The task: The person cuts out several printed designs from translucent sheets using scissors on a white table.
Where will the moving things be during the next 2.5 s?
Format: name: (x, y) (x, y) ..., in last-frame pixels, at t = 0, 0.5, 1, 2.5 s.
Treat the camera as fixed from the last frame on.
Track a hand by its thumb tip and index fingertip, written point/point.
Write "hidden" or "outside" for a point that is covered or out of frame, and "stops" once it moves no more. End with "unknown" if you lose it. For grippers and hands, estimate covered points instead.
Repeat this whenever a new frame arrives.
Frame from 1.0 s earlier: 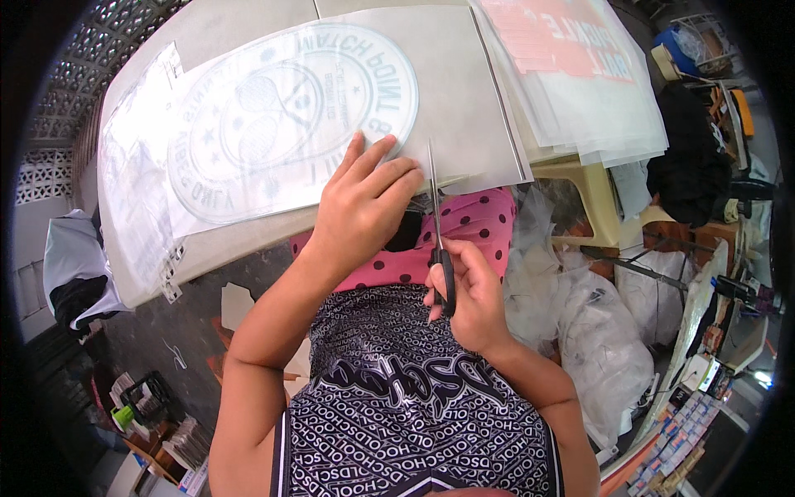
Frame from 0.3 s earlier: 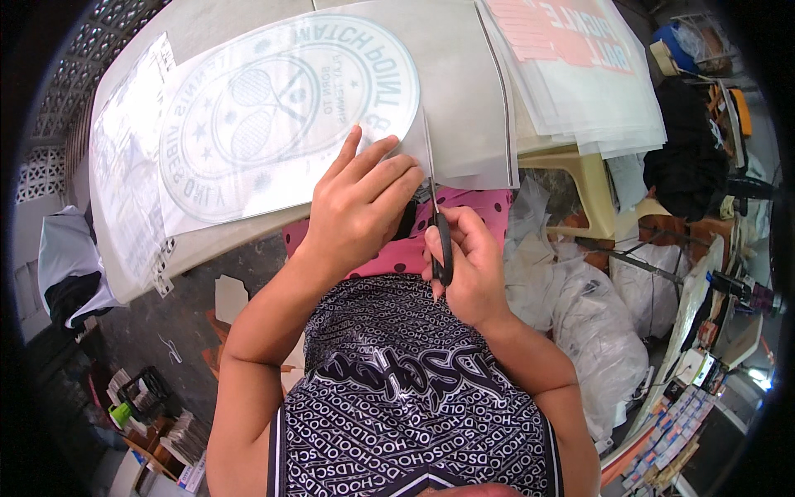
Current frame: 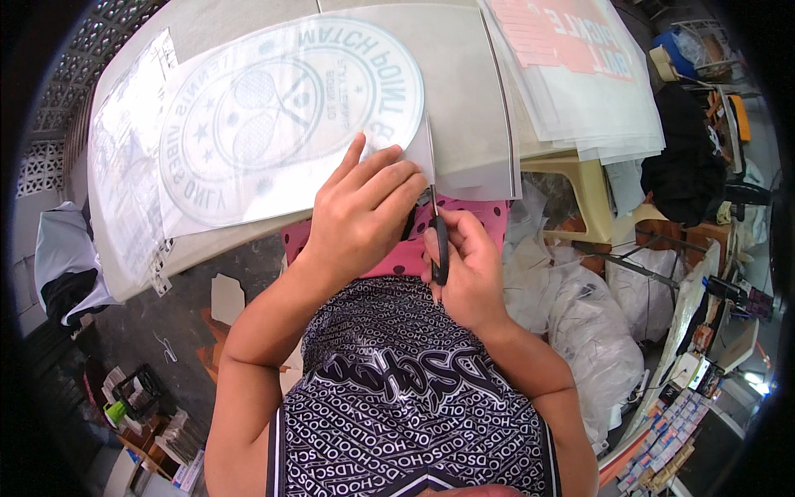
black-handled scissors: (437, 217) (439, 199) (442, 180) (538, 301)
translucent sheet with round tennis logo: (298, 112) (293, 121) (288, 125) (280, 78)
left hand: (407, 192)/(418, 178) (409, 198)/(423, 185) (406, 207)/(418, 195) (351, 139)/(346, 109)
right hand: (426, 230)/(424, 219) (430, 209)/(427, 199) (437, 187)/(427, 179) (537, 309)/(552, 299)

